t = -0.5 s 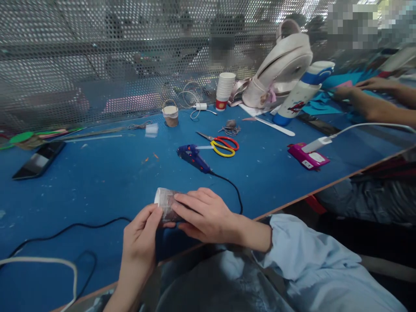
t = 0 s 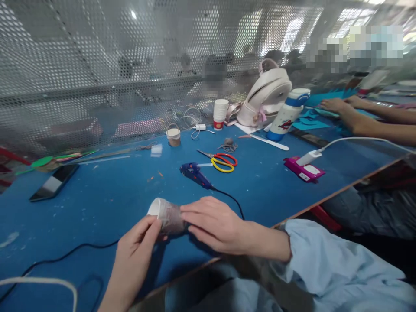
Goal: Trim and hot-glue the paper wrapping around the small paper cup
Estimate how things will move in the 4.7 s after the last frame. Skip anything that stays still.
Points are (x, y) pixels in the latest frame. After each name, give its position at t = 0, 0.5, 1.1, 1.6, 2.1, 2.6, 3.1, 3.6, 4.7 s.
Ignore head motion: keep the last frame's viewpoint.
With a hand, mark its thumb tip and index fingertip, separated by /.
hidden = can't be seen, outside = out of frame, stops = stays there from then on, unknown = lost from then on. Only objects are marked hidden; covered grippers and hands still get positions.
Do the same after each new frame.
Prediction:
small paper cup with brown wrapping and white trim: (166, 218) (152, 192) (155, 196) (160, 198) (160, 198) (161, 200) (168, 201) (169, 204) (168, 204)
small translucent white wrapping piece: (156, 150) (156, 150) (162, 144) (193, 132) (190, 145) (189, 150) stops
left hand: (161, 220)/(163, 224) (151, 188)/(151, 195) (151, 195)/(152, 203) (157, 200)/(159, 204) (158, 201)/(160, 204) (156, 199)/(156, 203) (163, 197)/(166, 205) stops
right hand: (192, 229)/(182, 221) (179, 142)/(174, 144) (167, 146)/(165, 147) (191, 132)/(195, 134) (194, 135)/(192, 137) (225, 118)/(219, 126) (179, 221)/(171, 203) (175, 223)/(167, 205) (179, 219)/(171, 207)

